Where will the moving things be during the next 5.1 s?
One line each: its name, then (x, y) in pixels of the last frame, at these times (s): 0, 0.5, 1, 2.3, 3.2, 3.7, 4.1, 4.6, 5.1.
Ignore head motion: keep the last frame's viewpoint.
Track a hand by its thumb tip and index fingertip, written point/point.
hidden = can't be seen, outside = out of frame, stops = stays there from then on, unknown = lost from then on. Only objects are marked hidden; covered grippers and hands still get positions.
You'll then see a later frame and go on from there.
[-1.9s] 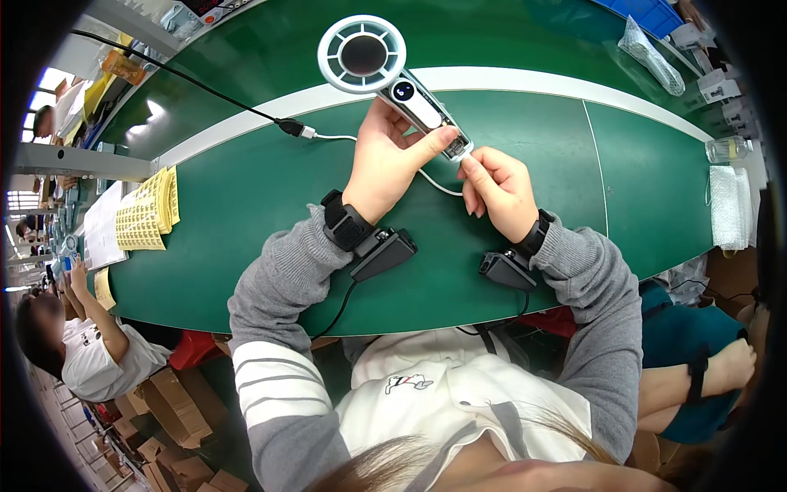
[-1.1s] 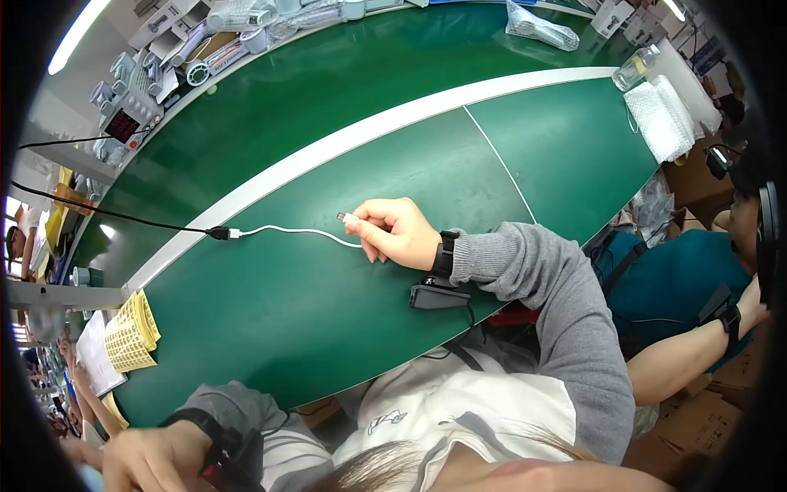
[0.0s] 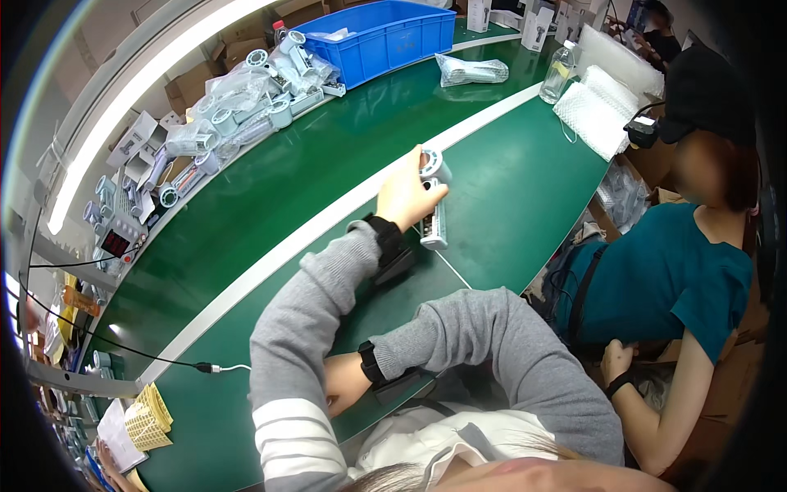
light blue handheld fan: (433, 197) (474, 197) (512, 238) (512, 238) (512, 238) (512, 238) (512, 238) hidden hidden
white USB charging cable: (236, 368) (252, 360) (291, 371) (248, 337) (248, 337) (247, 335) (253, 334) (254, 332) (271, 320)
left hand: (437, 189)/(413, 147) (458, 195)/(428, 163) (283, 293)/(289, 281) (306, 322)/(310, 327) stops
right hand: (328, 415)/(320, 407) (328, 419)/(302, 410) (308, 393)/(319, 391) (300, 298)/(304, 310) (301, 303)/(306, 313) (302, 298)/(306, 310) (305, 293)/(302, 295) (311, 282)/(307, 285) (315, 272)/(310, 280)

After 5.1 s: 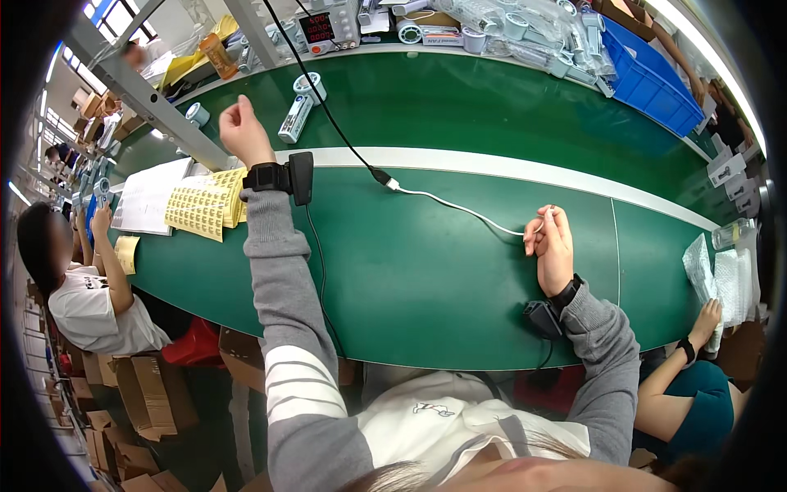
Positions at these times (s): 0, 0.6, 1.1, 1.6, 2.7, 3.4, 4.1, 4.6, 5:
light blue handheld fan: (301, 106) (250, 76) (467, 118) (482, 150) (504, 164) (529, 145) (155, 409) (224, 322) (668, 144)
white USB charging cable: (470, 212) (464, 213) (472, 216) (484, 226) (482, 231) (465, 213) (461, 204) (464, 207) (488, 255)
left hand: (240, 98)/(247, 106) (258, 98)/(257, 92) (466, 169)/(464, 128) (470, 170)/(478, 169) (498, 199)/(485, 180) (469, 155)/(460, 141) (148, 437)/(61, 311) (342, 324)/(396, 179) (545, 163)/(529, 112)
right hand: (550, 211)/(538, 213) (536, 215)/(525, 220) (532, 216)/(522, 220) (532, 218)/(520, 218) (510, 240)/(503, 241) (505, 238)/(501, 242) (503, 240)/(496, 244) (502, 240)/(496, 244) (489, 308)/(489, 308)

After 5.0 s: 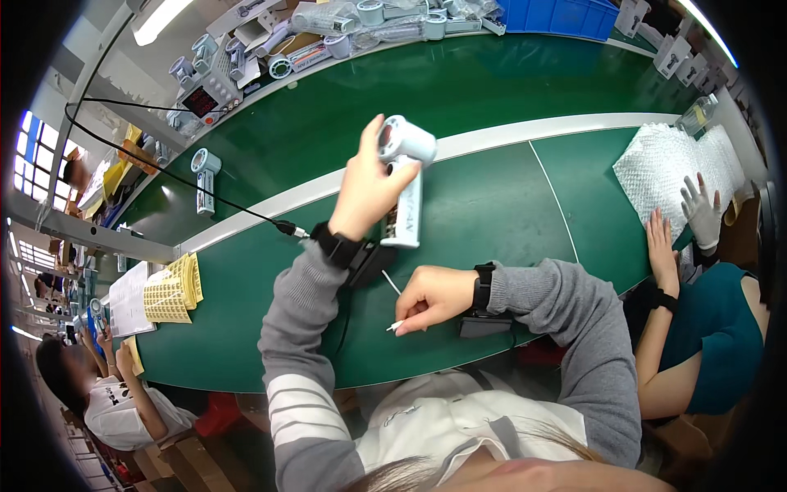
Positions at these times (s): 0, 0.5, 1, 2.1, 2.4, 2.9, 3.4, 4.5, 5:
light blue handheld fan: (405, 176) (569, 177) (632, 231) (632, 231) (632, 231) (632, 231) hidden hidden hidden
light blue handheld fan: (205, 178) (205, 178) (205, 178) (250, 127) (295, 177) (341, 167) (347, 166) (335, 190) (236, 169)
white USB charging cable: (389, 278) (333, 264) (352, 282) (345, 273) (381, 267) (400, 248) (384, 235) (343, 222) (361, 224)
left hand: (415, 166)/(384, 117) (576, 183)/(564, 138) (344, 136)/(326, 129) (286, 126)/(285, 106) (396, 165)/(388, 138) (386, 151)/(391, 139) (393, 155)/(390, 142) (402, 162)/(384, 144) (248, 150)/(237, 139)
right hand: (402, 329)/(407, 325) (409, 340)/(410, 331) (408, 317)/(410, 320) (403, 285)/(396, 288) (411, 255)/(401, 256) (426, 223)/(413, 225) (428, 210)/(416, 213) (428, 205)/(420, 208) (419, 218)/(413, 218)

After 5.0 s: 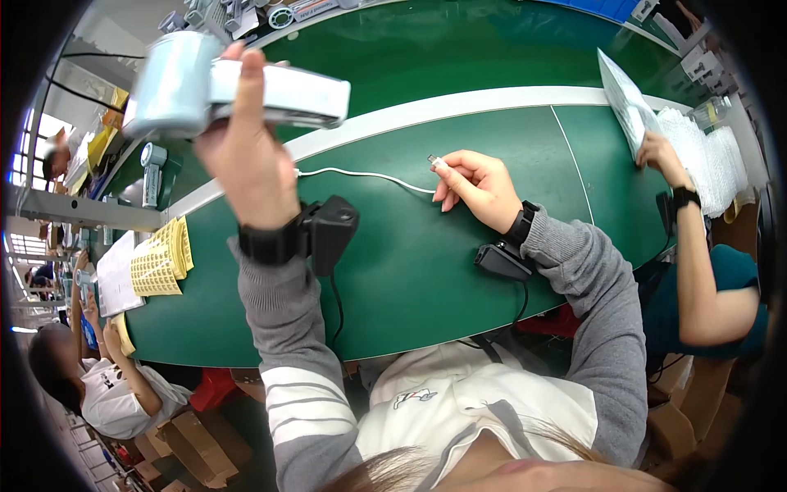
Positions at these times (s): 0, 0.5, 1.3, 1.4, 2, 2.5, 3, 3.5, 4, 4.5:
light blue handheld fan: (228, 90) (168, 441) (632, 130) (633, 146) hidden hidden hidden hidden hidden hidden
light blue handheld fan: (153, 172) (153, 172) (153, 172) (153, 172) (153, 172) (153, 172) (153, 172) (101, 177) (157, 87) (188, 96)
white USB charging cable: (375, 175) (389, 214) (411, 273) (325, 223) (412, 268) (382, 176) (384, 155) (374, 155) (287, 219) (329, 167)

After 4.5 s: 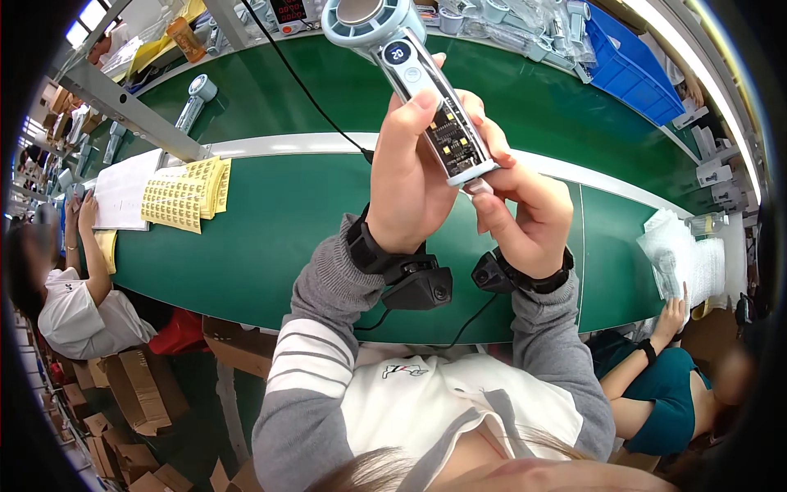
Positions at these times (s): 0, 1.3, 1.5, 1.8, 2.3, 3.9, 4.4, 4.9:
light blue handheld fan: (408, 71) (153, 416) (175, 381) (458, 65) (602, 227) (689, 262) (689, 262) hidden
light blue handheld fan: (195, 102) (195, 102) (195, 102) (195, 102) (195, 102) (143, 107) (391, 104) (420, 138)
white USB charging cable: (477, 188) (443, 226) (419, 233) (433, 227) (415, 223) (384, 207) (383, 213) (422, 203)
left hand: (418, 88)/(459, 59) (117, 414)/(66, 352) (168, 449)/(79, 385) (437, 111)/(367, 39) (607, 242)/(616, 195) (179, 91)/(166, 90) (394, 118)/(406, 111) (427, 153)/(432, 149)
right hand: (481, 200)/(479, 189) (485, 268)/(488, 262) (465, 283)/(468, 276) (447, 293)/(449, 288) (441, 319)/(443, 309) (420, 255)/(421, 259) (415, 247)/(414, 250) (444, 219)/(440, 219)

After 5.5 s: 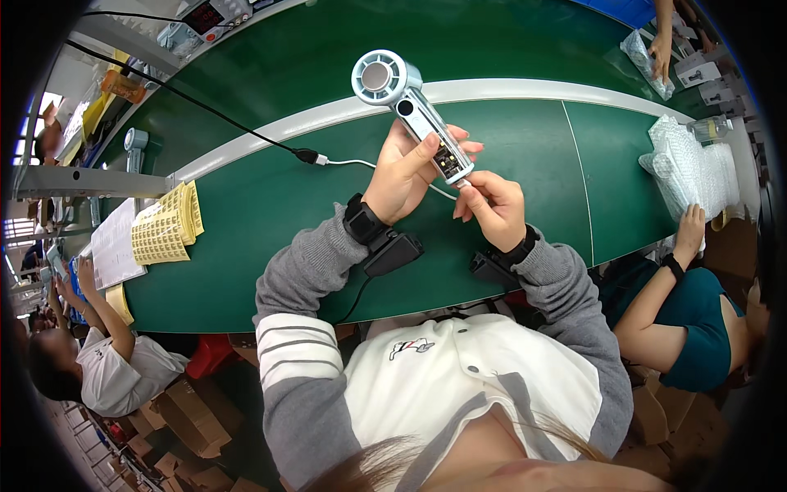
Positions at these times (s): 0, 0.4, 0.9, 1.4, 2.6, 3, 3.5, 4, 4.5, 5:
light blue handheld fan: (408, 112) (402, 122) (393, 122) (149, 424) (587, 139) (606, 152) (725, 223) stops
light blue handheld fan: (134, 150) (134, 150) (134, 150) (134, 150) (134, 150) (134, 150) (134, 150) (134, 150) (97, 151) (454, 120)
white USB charging cable: (366, 164) (371, 153) (417, 181) (390, 174) (432, 228) (384, 163) (415, 201) (382, 172) (378, 170) (342, 157)
left hand: (439, 135)/(434, 113) (447, 148)/(415, 112) (427, 127)/(419, 114) (137, 414)/(69, 342) (581, 150)/(587, 105) (608, 165)/(604, 120) (435, 81)/(436, 59) (211, 112)/(187, 124) (142, 130)/(148, 129) (444, 175)/(469, 124)
right hand: (465, 185)/(458, 186) (469, 178)/(461, 185) (457, 187)/(455, 191) (451, 195)/(450, 199) (438, 278)/(438, 270) (437, 259)/(431, 245) (435, 245)/(440, 237) (433, 223)/(435, 222) (436, 218)/(437, 216) (436, 216)/(437, 215)

